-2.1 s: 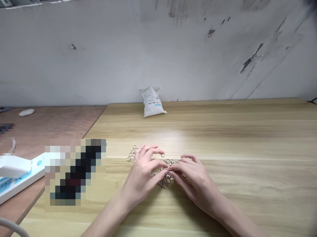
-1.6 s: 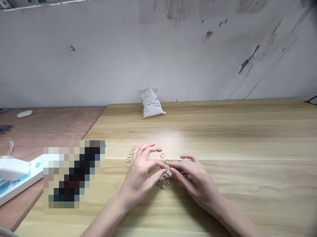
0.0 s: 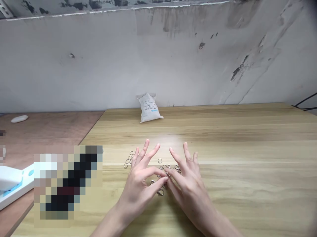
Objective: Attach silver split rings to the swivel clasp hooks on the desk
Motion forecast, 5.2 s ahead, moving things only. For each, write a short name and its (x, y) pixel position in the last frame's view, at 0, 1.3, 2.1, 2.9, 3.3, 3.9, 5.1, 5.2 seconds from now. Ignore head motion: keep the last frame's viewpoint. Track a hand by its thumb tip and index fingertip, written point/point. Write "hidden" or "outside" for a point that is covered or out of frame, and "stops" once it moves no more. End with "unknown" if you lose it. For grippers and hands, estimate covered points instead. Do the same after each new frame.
silver swivel clasp hook: (167, 174) (165, 181) (164, 182) (164, 182) (164, 182) hidden hidden hidden
silver split ring: hidden hidden hidden hidden hidden (130, 158) (156, 169) (158, 171)
left hand: (163, 174)/(166, 178) (161, 176)/(162, 180) (157, 163)/(159, 162) (138, 160)/(139, 157) (134, 157)/(135, 157) (133, 159)/(132, 154) (154, 169)/(156, 171) (157, 170)/(157, 173)
right hand: (170, 173)/(165, 171) (172, 182)/(168, 183) (180, 159)/(178, 157) (169, 169)/(165, 168) (169, 170)/(167, 172) (167, 173)/(162, 170) (168, 172)/(167, 179) (170, 170)/(166, 174)

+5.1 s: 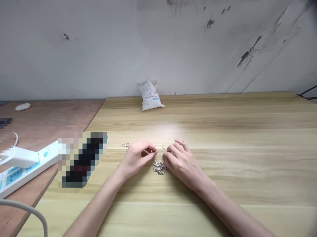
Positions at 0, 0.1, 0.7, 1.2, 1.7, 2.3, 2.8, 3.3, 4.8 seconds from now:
silver split ring: (157, 152) (158, 153) (160, 152) (161, 154) (161, 155) (162, 154) (162, 156) (161, 152) (166, 161)
left hand: (155, 152)/(157, 154) (157, 153)/(158, 155) (156, 151)/(160, 152) (158, 153)/(161, 154) (159, 153)/(161, 155) (158, 153)/(162, 154) (160, 156)/(163, 156) (155, 150)/(159, 152) (165, 161)/(163, 163)
right hand: (168, 154)/(166, 161) (169, 153)/(165, 156) (171, 153)/(166, 154) (169, 153)/(165, 154) (170, 153)/(167, 155) (169, 155)/(166, 155) (171, 155)/(168, 156) (172, 155)/(170, 154) (164, 161)/(165, 156)

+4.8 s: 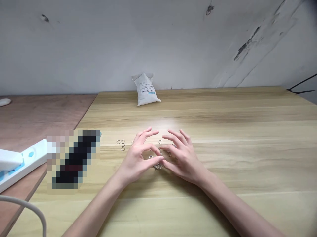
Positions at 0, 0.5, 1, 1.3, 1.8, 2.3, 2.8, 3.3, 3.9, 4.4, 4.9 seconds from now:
silver swivel clasp hook: (163, 155) (165, 150) (166, 151) (165, 150) (164, 151) (162, 150) (164, 148) (169, 147) (167, 149) (167, 151) (167, 153)
silver split ring: (162, 157) (166, 154) (166, 155) (164, 151) (161, 150) (159, 151) (161, 149) hidden hidden hidden hidden
left hand: (162, 157)/(160, 158) (164, 155)/(167, 156) (164, 155)/(167, 156) (162, 152)/(165, 154) (158, 150)/(160, 149) (157, 151)/(157, 153) (158, 149)/(160, 152) (152, 147)/(153, 144) (157, 148)/(161, 142) (157, 149)/(159, 147) (158, 146)/(158, 149)
right hand: (161, 156)/(161, 151) (166, 150)/(163, 148) (165, 149)/(164, 142) (165, 151)/(164, 151) (166, 156)/(161, 153) (169, 151)/(166, 152) (170, 151)/(167, 152) (176, 141)/(173, 143) (166, 151)/(165, 150) (169, 150)/(171, 149) (169, 151)/(171, 154)

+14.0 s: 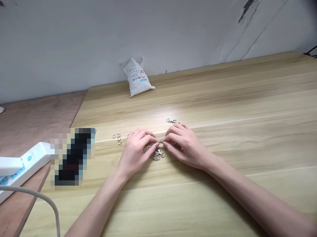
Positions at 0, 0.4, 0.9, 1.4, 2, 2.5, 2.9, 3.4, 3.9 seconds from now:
silver swivel clasp hook: (162, 142) (163, 141) (163, 143) (162, 145) (163, 145) (162, 145) (163, 146) (163, 145) (162, 149)
right hand: (167, 142)/(165, 145) (166, 142)/(165, 145) (166, 144)/(165, 146) (165, 145)/(165, 146) (165, 145)/(165, 146) (164, 145)/(165, 146) (164, 145)/(165, 147) (165, 144)/(166, 147) (163, 151)/(165, 149)

